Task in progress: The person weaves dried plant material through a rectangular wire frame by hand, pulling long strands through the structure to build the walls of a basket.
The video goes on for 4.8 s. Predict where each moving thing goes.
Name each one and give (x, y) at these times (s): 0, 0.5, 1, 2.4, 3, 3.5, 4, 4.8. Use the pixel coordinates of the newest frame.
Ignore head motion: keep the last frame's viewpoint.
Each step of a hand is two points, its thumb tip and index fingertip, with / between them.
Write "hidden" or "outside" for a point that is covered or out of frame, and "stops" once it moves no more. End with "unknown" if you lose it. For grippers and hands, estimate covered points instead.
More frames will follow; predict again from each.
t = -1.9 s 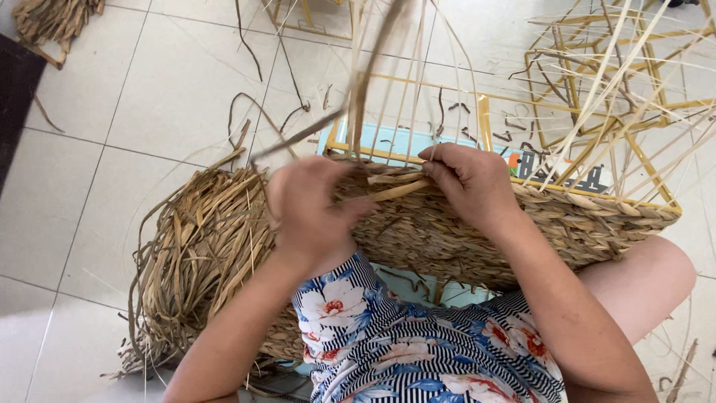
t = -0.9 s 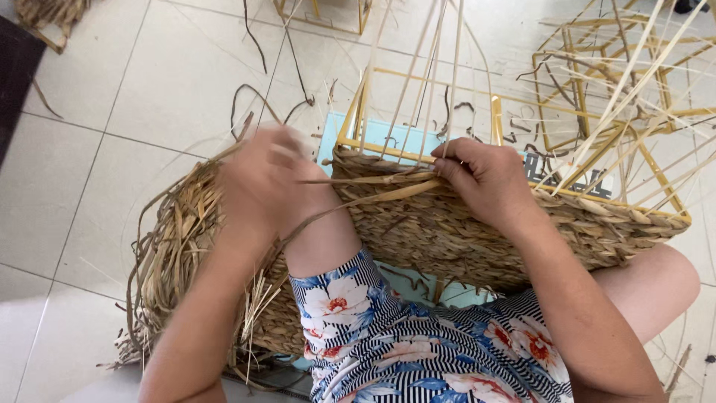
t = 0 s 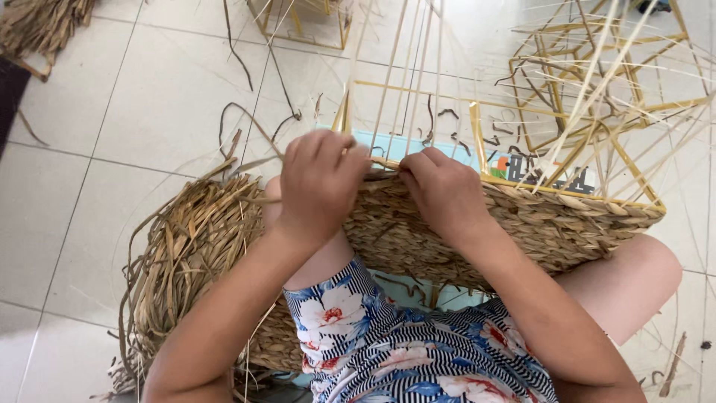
long dried brown weaving strands: (384, 166) (381, 108) (380, 221) (345, 195) (334, 187) (290, 181) (327, 168) (356, 178)
left hand: (368, 169)/(359, 170) (403, 159)/(412, 145) (358, 199)/(375, 210) (303, 199)/(298, 202) (387, 192)/(388, 179) (373, 168)/(369, 166) (374, 211)/(383, 196) (357, 190)/(357, 185)
right hand: (404, 175)/(409, 168) (422, 185)/(426, 174) (411, 175)/(413, 166) (408, 153)/(408, 156) (409, 159)/(408, 158) (416, 162)/(421, 156) (389, 168)/(395, 161) (390, 173)/(390, 163)

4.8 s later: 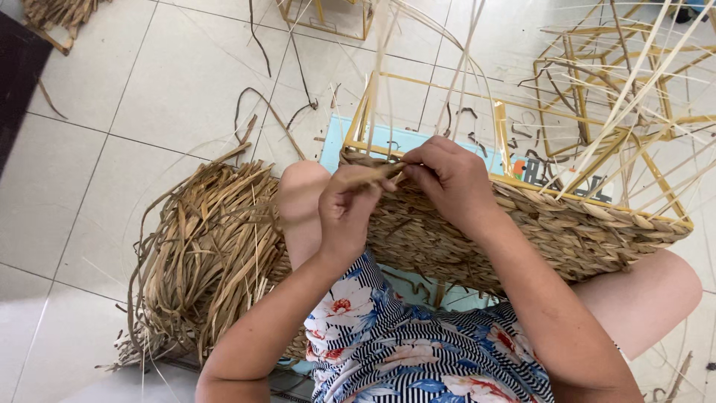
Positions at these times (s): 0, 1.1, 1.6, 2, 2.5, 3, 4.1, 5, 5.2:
long dried brown weaving strands: (375, 174) (354, 182) (359, 172) (382, 165) (375, 127) (336, 191) (331, 165) (319, 124) (327, 169)
left hand: (376, 185)/(375, 181) (304, 159)/(295, 139) (372, 176)/(376, 164) (369, 157)/(358, 154) (376, 156)/(385, 139) (369, 158)/(388, 171) (362, 181)/(359, 180) (358, 159)/(365, 141) (374, 152)/(374, 144)
right hand: (409, 170)/(410, 160) (408, 167)/(407, 160) (408, 156)/(406, 149) (407, 164)/(416, 154) (400, 163)/(405, 156) (395, 154)/(401, 148) (395, 152)/(395, 149) (383, 163)/(389, 156) (386, 170)/(391, 159)

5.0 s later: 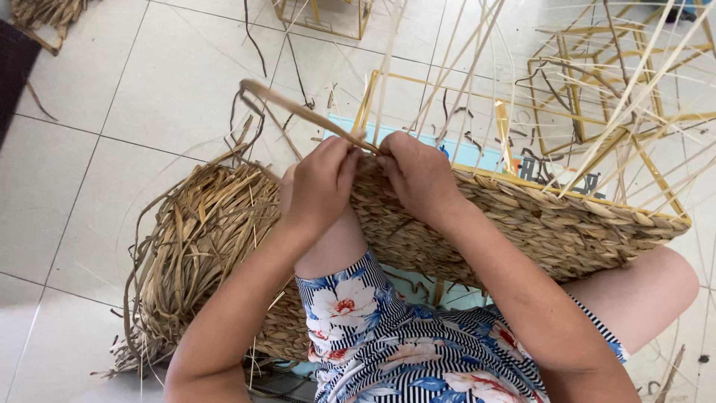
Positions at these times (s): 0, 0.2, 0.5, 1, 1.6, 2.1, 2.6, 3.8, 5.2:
long dried brown weaving strands: (319, 120) (327, 165) (312, 157) (354, 159) (353, 155) (325, 161) (320, 137) (352, 191) (360, 185)
left hand: (358, 155)/(364, 137) (373, 148)/(373, 139) (329, 154)/(344, 174) (349, 160)/(347, 153) (348, 151)/(340, 149) (309, 139)/(302, 139) (348, 153)/(347, 148) (352, 143)/(356, 130) (357, 146)/(361, 145)
right hand: (382, 159)/(388, 152) (385, 166)/(390, 155) (372, 154)/(379, 148) (374, 154)/(371, 150) (385, 146)/(393, 139) (357, 154)/(363, 149) (362, 147)/(368, 142) (363, 157)/(360, 146) (359, 158)/(357, 145)

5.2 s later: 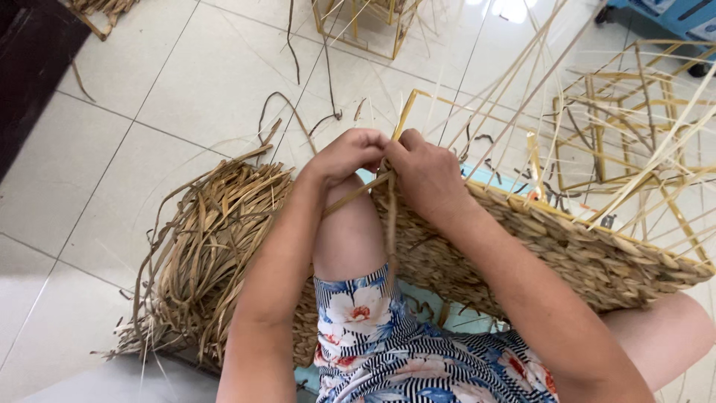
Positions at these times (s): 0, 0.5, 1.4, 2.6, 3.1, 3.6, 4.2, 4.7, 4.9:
long dried brown weaving strands: (386, 190) (394, 185) (366, 150) (396, 173) (387, 160) (378, 148) (378, 146) (394, 158) (391, 153)
left hand: (386, 151)/(390, 151) (382, 151)/(390, 146) (335, 117)/(343, 111) (371, 150)/(368, 144) (381, 152)/(385, 147) (382, 144)/(386, 141) (381, 143)/(386, 141) (387, 142)/(395, 146) (383, 144)/(398, 150)
right hand: (391, 164)/(391, 150) (400, 173)/(404, 156) (420, 160)/(405, 140) (409, 187)/(405, 176) (410, 197)/(403, 186) (421, 139)/(419, 137) (420, 149)/(419, 149) (413, 151)/(414, 137) (414, 148)/(413, 138)

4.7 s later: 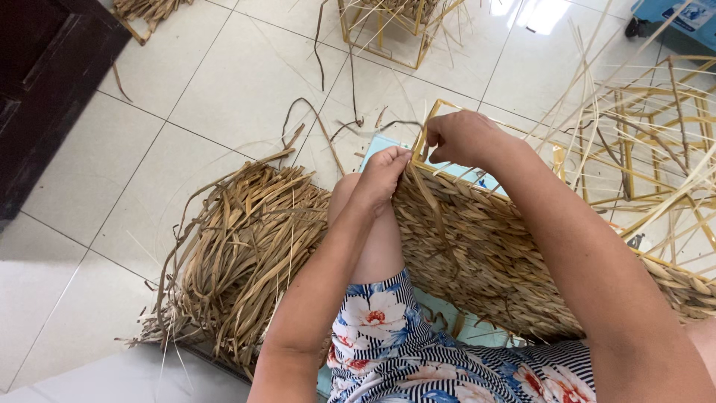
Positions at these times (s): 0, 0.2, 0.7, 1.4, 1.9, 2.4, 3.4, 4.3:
woven basket on yellow wire frame: (539, 260) (540, 259) (542, 260) (552, 262) (547, 261) (552, 271) (521, 261) (542, 275)
long dried brown weaving strands: (416, 168) (413, 164) (334, 163) (369, 162) (381, 152) (386, 157) (343, 144) (343, 144)
bunch of thin pale reeds: hidden hidden hidden hidden hidden hidden outside (648, 288)
left hand: (409, 153)/(416, 156) (405, 154)/(420, 160) (407, 155)/(412, 160) (397, 152)/(403, 157) (395, 166)/(402, 150) (380, 163)/(382, 164) (634, 330)/(672, 320) (564, 261)/(592, 255)
right hand: (435, 162)/(436, 148) (436, 159)/(435, 149) (340, 168)/(336, 159) (422, 186)/(412, 173) (425, 150)/(433, 136) (501, 184)/(499, 168) outside (623, 315)/(643, 296)

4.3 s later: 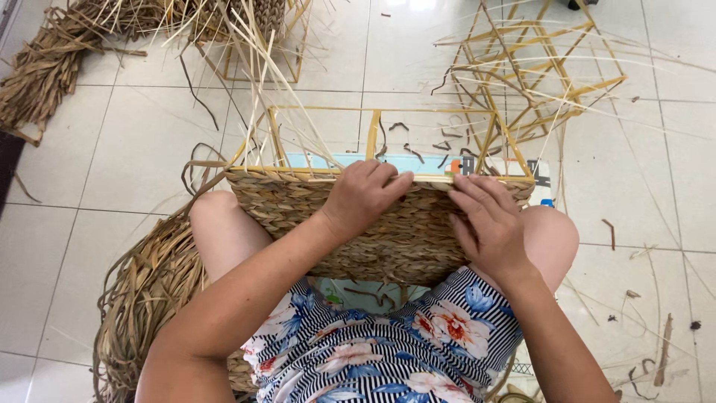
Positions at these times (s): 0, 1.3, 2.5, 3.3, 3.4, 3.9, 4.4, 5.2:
bunch of thin pale reeds: (425, 178) (320, 178) (382, 183) (384, 189) (383, 187) (380, 183) (379, 180) (372, 178)
left hand: (395, 186)/(408, 172) (384, 193)/(384, 183) (389, 207)/(394, 171) (385, 217)/(384, 215) (385, 215)/(384, 217) (387, 206)/(391, 203) (387, 206)/(378, 175) (377, 199)/(366, 191)
right hand: (456, 211)/(456, 189) (410, 209)/(418, 168) (417, 159)/(405, 140) (403, 136)/(395, 122) (409, 128)/(403, 119) (442, 49)/(457, 19) (406, 160)/(401, 157) (397, 146)/(397, 143)

